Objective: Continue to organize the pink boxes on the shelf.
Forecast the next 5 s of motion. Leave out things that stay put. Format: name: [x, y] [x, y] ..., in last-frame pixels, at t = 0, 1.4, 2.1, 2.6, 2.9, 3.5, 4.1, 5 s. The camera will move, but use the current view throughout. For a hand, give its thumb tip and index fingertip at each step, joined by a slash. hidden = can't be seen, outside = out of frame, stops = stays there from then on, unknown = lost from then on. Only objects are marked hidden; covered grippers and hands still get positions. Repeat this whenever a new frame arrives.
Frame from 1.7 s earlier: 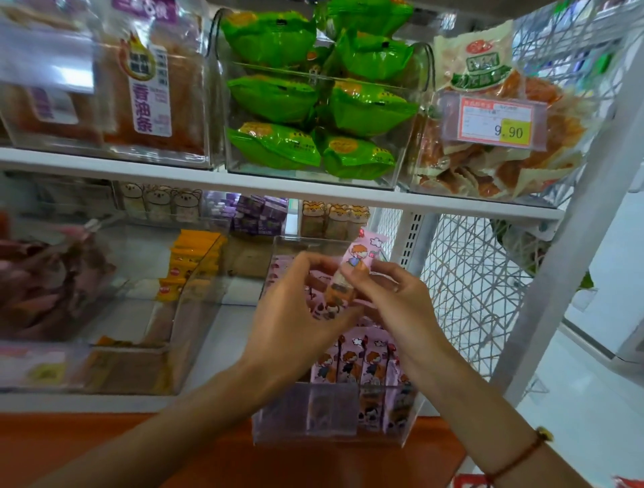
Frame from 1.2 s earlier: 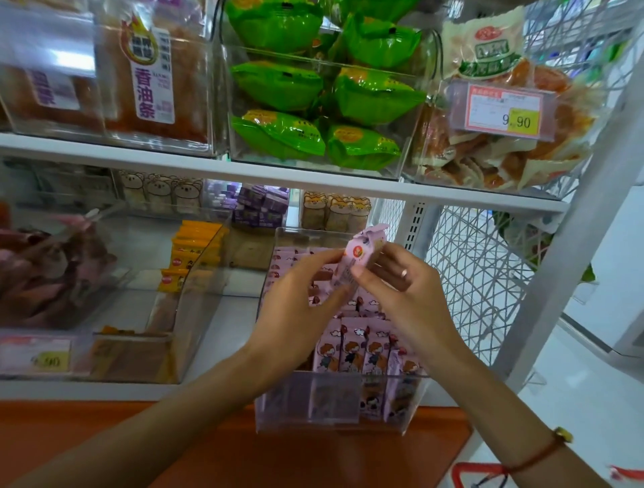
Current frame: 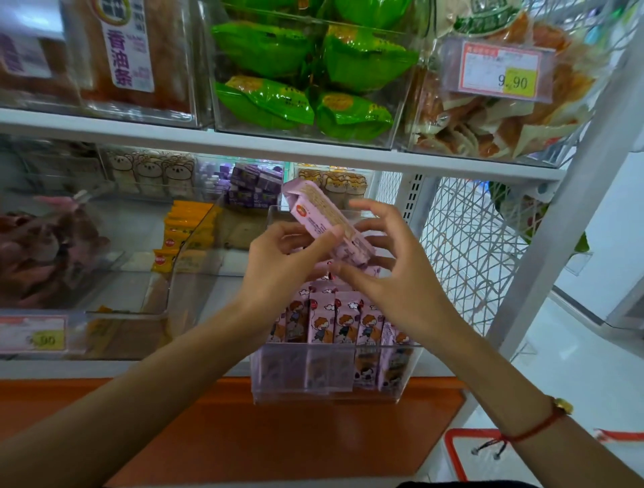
pink cartoon snack packet: [329, 223] [384, 257] hidden hidden hidden hidden hidden hidden
pink cartoon snack packet: hidden hidden hidden [398, 244] [372, 232] [365, 231] [355, 268] [348, 248]
left hand: [336, 230]/[324, 224] [395, 258]/[392, 239] [405, 281]/[391, 279] [396, 203]/[393, 204] [363, 213]/[368, 185] [350, 253]/[355, 217] [356, 254]/[362, 254] [349, 270]/[349, 225]
right hand: [326, 262]/[345, 199] [411, 280]/[407, 263] [410, 294]/[405, 263] [422, 250]/[425, 214] [361, 244]/[360, 223] [358, 237]/[347, 225] [356, 241]/[345, 246] [357, 283]/[363, 216]

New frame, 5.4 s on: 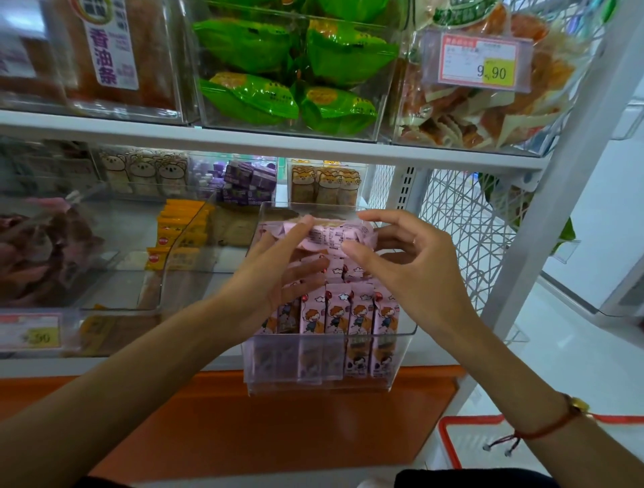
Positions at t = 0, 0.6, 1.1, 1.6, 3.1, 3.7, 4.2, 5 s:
pink cartoon snack packet: [327, 237] [337, 234] [346, 219] [380, 263] hidden hidden hidden hidden
pink cartoon snack packet: hidden hidden hidden hidden [344, 229] [340, 229] [345, 234] [334, 249]
left hand: [313, 220]/[311, 223] [332, 229]/[322, 206] [346, 215]/[331, 195] [392, 270]/[389, 238] [319, 192]/[334, 181] [344, 254]/[325, 221] [342, 254]/[348, 229] [335, 271]/[335, 228]
right hand: [345, 244]/[355, 214] [351, 243]/[369, 196] [393, 259]/[413, 224] [398, 283]/[396, 252] [331, 249]/[331, 230] [339, 233]/[333, 227] [347, 234]/[359, 220] [338, 271]/[341, 223]

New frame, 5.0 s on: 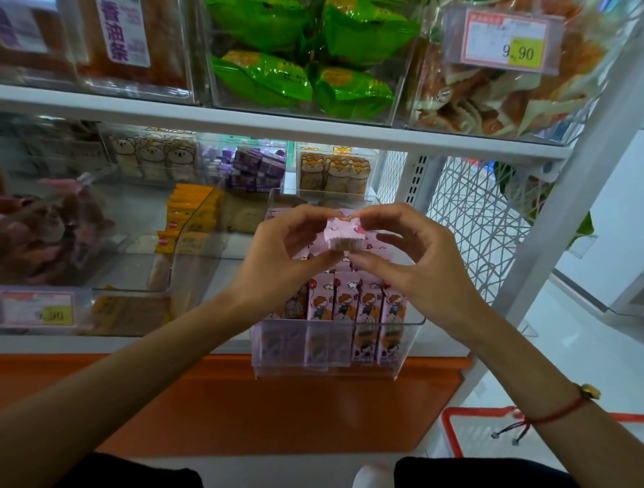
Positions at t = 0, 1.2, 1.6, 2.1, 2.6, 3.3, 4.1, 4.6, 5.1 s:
pink cartoon snack packet: [345, 235] [359, 222] [366, 228] [391, 249] hidden hidden hidden hidden hidden
pink cartoon snack packet: [391, 325] [391, 325] [391, 325] [391, 325] [391, 325] [398, 251] [359, 222] [367, 224] [357, 240]
left hand: [346, 258]/[347, 214] [351, 223]/[347, 190] [368, 223]/[354, 203] [409, 265]/[400, 227] [410, 249]/[402, 254] [394, 213]/[403, 204] [362, 260]/[347, 223] [370, 255]/[366, 212] [347, 257]/[358, 210]
right hand: [349, 258]/[354, 209] [411, 210]/[390, 217] [402, 272]/[416, 239] [403, 293]/[411, 253] [408, 286]/[414, 257] [440, 217]/[427, 208] [351, 238]/[343, 227] [361, 232]/[376, 212] [375, 256]/[370, 229]

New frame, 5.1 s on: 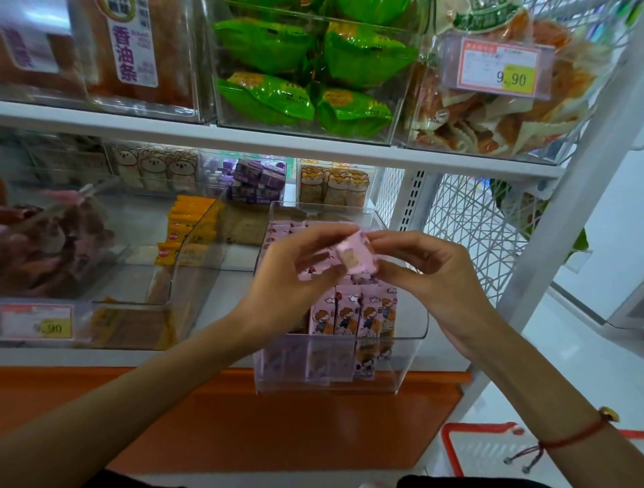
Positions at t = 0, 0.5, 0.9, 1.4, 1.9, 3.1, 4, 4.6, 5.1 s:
pink cartoon snack packet: [356, 256] [356, 243] [338, 229] [349, 242] [388, 275] [384, 316] stops
clear plastic bin of pink snack packets: [335, 302] [335, 302] [335, 302] [335, 302] [335, 302] [335, 302] [327, 270] [322, 273] [320, 272]
left hand: [346, 272]/[358, 226] [348, 250]/[356, 238] [347, 238]/[336, 222] [341, 239]/[333, 213] [397, 267]/[387, 238] [286, 271]/[260, 215] [272, 207]/[279, 225] [264, 255]/[275, 234] [264, 254]/[271, 238]
right hand: [374, 272]/[369, 245] [373, 254]/[363, 223] [347, 276]/[362, 225] [381, 255]/[368, 237] [416, 306]/[420, 273] [403, 282]/[401, 266] [399, 235]/[392, 227] [373, 258]/[384, 239] [347, 317]/[336, 307]

